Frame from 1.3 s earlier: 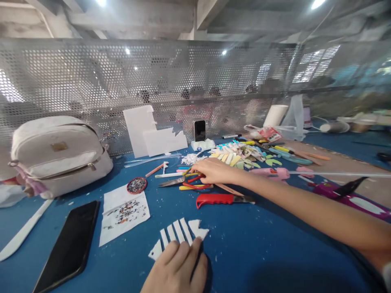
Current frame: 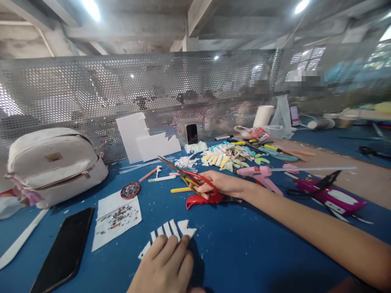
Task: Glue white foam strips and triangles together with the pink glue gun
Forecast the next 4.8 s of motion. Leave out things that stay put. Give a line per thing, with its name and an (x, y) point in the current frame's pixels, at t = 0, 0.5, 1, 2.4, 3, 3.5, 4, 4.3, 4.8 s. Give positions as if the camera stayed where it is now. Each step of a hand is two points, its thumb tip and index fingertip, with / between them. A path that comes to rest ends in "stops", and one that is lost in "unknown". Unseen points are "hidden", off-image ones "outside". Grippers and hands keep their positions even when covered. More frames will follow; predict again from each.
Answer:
scissors with red and yellow handles: (184, 174) (188, 173) (189, 173) (187, 166) (188, 165) (202, 170) (249, 227) (238, 238) (224, 235)
left hand: (207, 292)/(191, 255) (198, 185)/(199, 183) (189, 176)/(185, 180) (192, 203)/(188, 201) (210, 271)/(207, 277) unknown
right hand: (197, 193)/(193, 190) (196, 192)/(192, 189) (195, 190)/(189, 184) (196, 187)/(190, 170) (196, 187)/(191, 170) (197, 175)/(201, 178) (247, 238)/(260, 234) (242, 248)/(248, 243) (232, 246)/(234, 237)

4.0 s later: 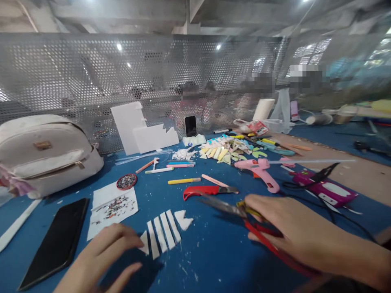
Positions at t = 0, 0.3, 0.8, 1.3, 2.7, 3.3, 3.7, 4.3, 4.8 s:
scissors with red and yellow handles: (247, 216) (237, 228) (223, 227) (217, 225) (219, 224) (221, 219) (225, 221) (225, 235) (223, 239)
right hand: (243, 227)/(256, 224) (237, 237)/(243, 231) (228, 235)/(230, 226) (221, 232)/(224, 225) (222, 233)/(227, 225) (222, 225)/(230, 227) (229, 226)/(236, 227) (230, 245)/(238, 240) (230, 251)/(238, 246)

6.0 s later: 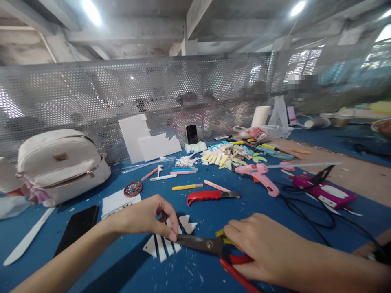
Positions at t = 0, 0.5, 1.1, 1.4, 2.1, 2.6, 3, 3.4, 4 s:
scissors with red and yellow handles: (222, 247) (221, 250) (220, 250) (219, 248) (214, 200) (180, 175) (171, 177) stops
left hand: (180, 242)/(177, 238) (180, 244)/(177, 240) (177, 245)/(177, 241) (176, 246)/(174, 242) (159, 203)/(153, 208) (159, 211)/(152, 207) (163, 206)/(161, 202) (169, 217)/(164, 204) (169, 217)/(161, 200)
right hand: (230, 262)/(233, 249) (231, 266)/(232, 248) (230, 266)/(231, 249) (228, 266)/(230, 248) (223, 204)/(227, 201) (190, 176)/(189, 172) (174, 187)/(171, 188) (165, 220)/(163, 215) (167, 220)/(165, 216)

